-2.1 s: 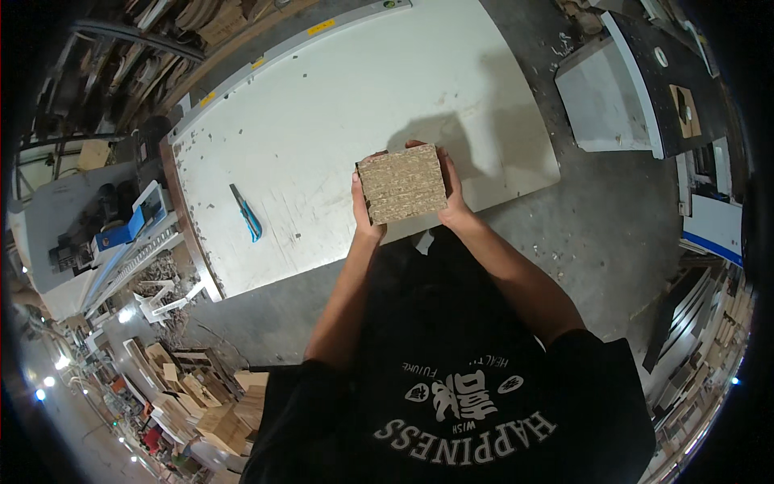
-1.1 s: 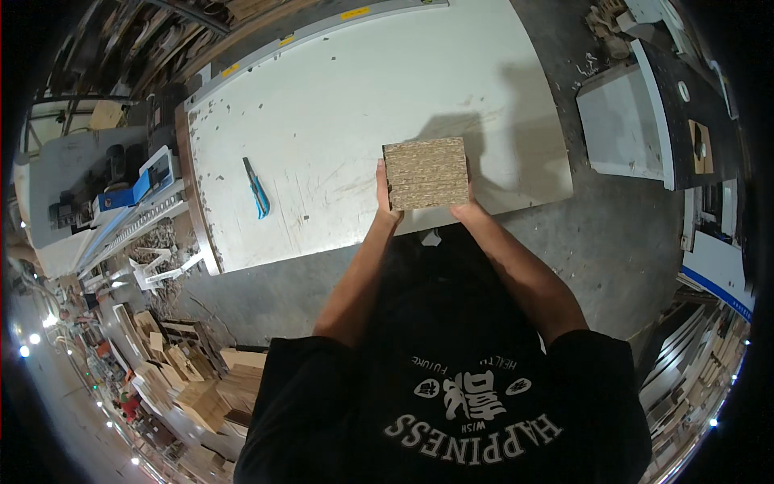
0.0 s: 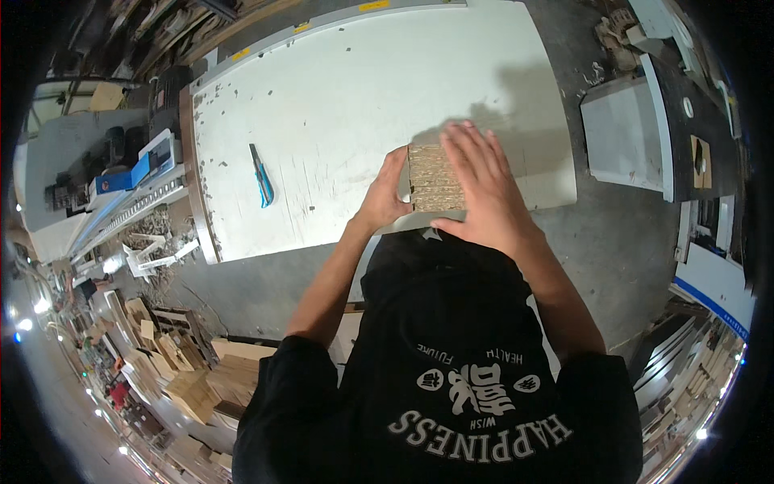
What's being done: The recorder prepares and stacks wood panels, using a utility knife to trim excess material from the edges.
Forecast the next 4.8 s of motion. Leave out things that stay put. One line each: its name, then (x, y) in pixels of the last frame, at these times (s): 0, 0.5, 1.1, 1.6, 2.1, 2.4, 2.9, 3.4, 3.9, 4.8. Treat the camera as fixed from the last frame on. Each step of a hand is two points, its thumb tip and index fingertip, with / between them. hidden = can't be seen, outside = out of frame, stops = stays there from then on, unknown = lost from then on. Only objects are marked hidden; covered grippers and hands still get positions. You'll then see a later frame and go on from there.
stack of grey wood-grain panels: (437, 178) (416, 177) (423, 178) (426, 175) (428, 176) (427, 175) (439, 175) (435, 172) (434, 172) (421, 177)
blue utility knife: (261, 177) (261, 177) (261, 177) (261, 177) (261, 177) (261, 177) (261, 177) (261, 177) (257, 166) (399, 136)
left hand: (422, 203)/(411, 146) (413, 205)/(402, 166) (424, 215)/(408, 175) (424, 206)/(422, 184) (426, 206)/(420, 181) (426, 205)/(421, 181) (418, 194)/(408, 157) (431, 196)/(413, 150) (290, 160)/(273, 164) (386, 133)/(397, 131)
right hand: (443, 217)/(452, 134) (428, 203)/(455, 154) (434, 203)/(470, 147) (439, 198)/(455, 156) (436, 202)/(455, 153) (435, 198)/(447, 158) (465, 198)/(476, 148) (433, 209)/(436, 123) (443, 198)/(447, 132) (427, 199)/(431, 139)

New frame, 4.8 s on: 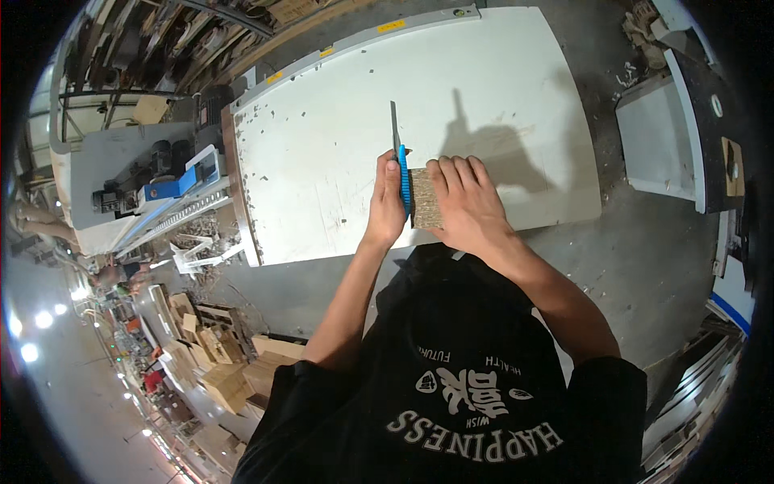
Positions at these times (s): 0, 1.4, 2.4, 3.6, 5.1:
stack of grey wood-grain panels: (428, 198) (432, 194) (433, 193) (429, 202) (453, 191)
blue utility knife: (402, 163) (409, 174) (412, 244) (364, 180) (370, 184)
left hand: (392, 160)/(408, 156) (400, 181)/(393, 168) (415, 263)/(406, 229) (377, 195)/(368, 169) (451, 219)/(437, 161)

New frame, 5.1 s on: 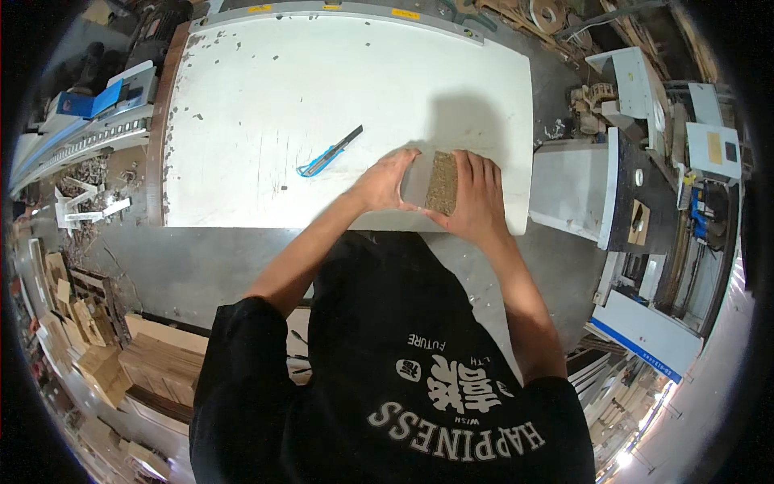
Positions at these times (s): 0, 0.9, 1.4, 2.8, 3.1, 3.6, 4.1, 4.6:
stack of grey wood-grain panels: (435, 183) (448, 181) (278, 414) (336, 457) (344, 444) (350, 441) (353, 447) (352, 449)
left hand: (415, 209)/(418, 151) (418, 212)/(411, 159) (323, 297)/(282, 271) (330, 414)/(341, 401) (336, 401)/(347, 387) (344, 389)/(342, 379) (343, 396)/(341, 388) (342, 403)/(350, 391)
right hand: (431, 208)/(457, 150) (452, 201)/(445, 172) (315, 283)/(271, 246) (320, 413)/(319, 399) (327, 407)/(324, 394) (333, 407)/(330, 397) (336, 416)/(333, 408) (333, 421)/(331, 409)

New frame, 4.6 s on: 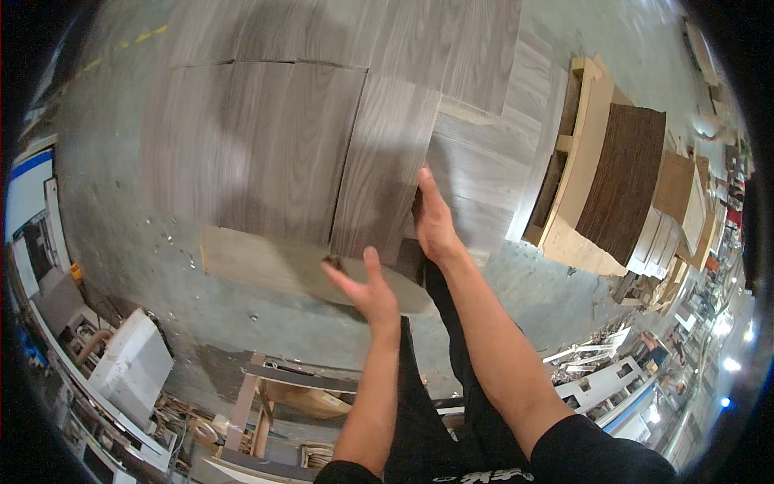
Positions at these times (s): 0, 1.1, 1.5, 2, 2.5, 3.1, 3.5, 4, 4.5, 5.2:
stack of grey wood-grain panels: (383, 169) (481, 190) (454, 195) (448, 195) (415, 216) (415, 216) (415, 216) hidden hidden hidden
left hand: (370, 249)/(341, 247) (441, 238)/(405, 212) (389, 243)/(389, 240) (401, 249)/(397, 245) (313, 349)/(315, 348) (291, 449)/(286, 441) (300, 450)/(295, 445) (293, 442)/(295, 435) (298, 468)/(303, 461) (328, 446)/(324, 437)
right hand: (423, 171)/(415, 156) (454, 186)/(455, 183) (447, 181)/(448, 176) (429, 195)/(427, 191) (473, 266)/(481, 257) (400, 348)/(415, 336) (253, 337)/(264, 320) (202, 342)/(205, 332) (188, 423)/(184, 423) (200, 383)/(193, 376)

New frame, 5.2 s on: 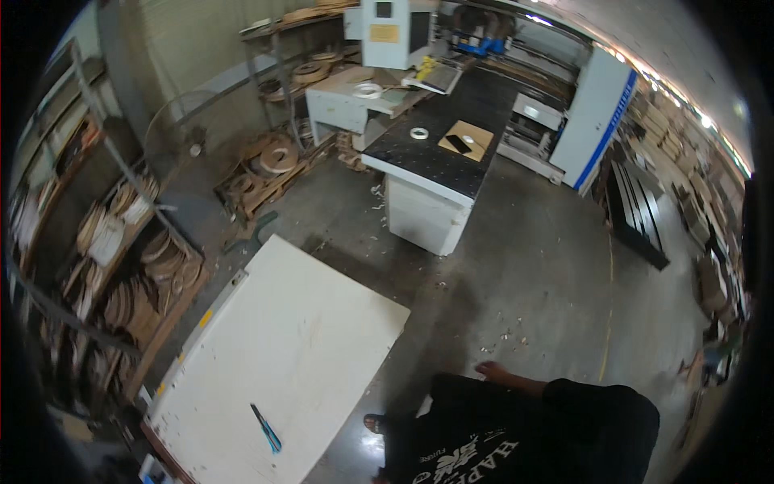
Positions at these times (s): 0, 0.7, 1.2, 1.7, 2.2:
left hand: (348, 443)/(352, 438) (432, 289)/(431, 290) (473, 171)/(465, 167) (460, 150)/(455, 145) (453, 159)/(434, 152)
right hand: (474, 379)/(472, 366) (506, 335)/(500, 339) (532, 334)/(527, 337) (541, 352)/(543, 354) (534, 227)/(533, 230)

